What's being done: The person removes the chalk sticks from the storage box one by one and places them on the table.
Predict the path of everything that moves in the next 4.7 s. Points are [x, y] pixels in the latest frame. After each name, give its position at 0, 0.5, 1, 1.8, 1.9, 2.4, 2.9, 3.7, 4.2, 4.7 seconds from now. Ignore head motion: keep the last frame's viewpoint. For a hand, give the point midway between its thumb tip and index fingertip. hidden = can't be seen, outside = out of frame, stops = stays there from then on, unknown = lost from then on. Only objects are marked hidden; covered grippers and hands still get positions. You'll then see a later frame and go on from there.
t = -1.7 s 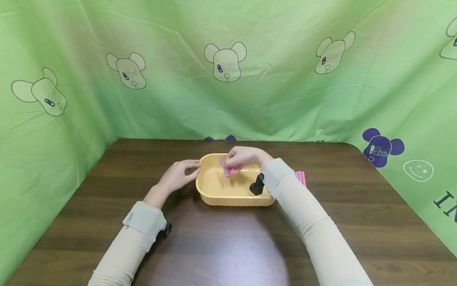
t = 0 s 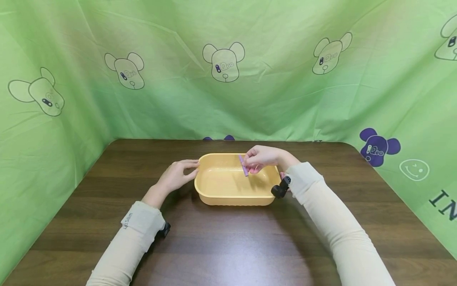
purple chalk stick: [243, 165] [249, 166] [257, 166] [270, 166] [273, 166] [282, 167] [291, 171] [301, 175] [307, 178] [306, 179]
right hand: [256, 167] [262, 167] [269, 168] [283, 168] [285, 168] [294, 169] [304, 172] [315, 174] [320, 177] [318, 179]

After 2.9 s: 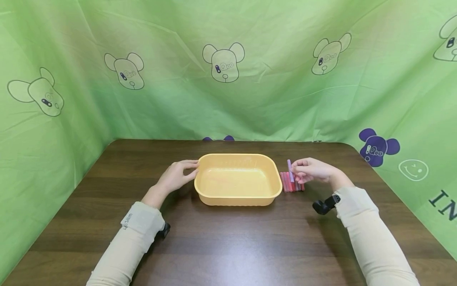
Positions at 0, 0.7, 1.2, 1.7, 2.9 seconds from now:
purple chalk stick: [291, 171] [301, 175] [307, 178] stops
right hand: [304, 172] [315, 175] [319, 177] [318, 180] unknown

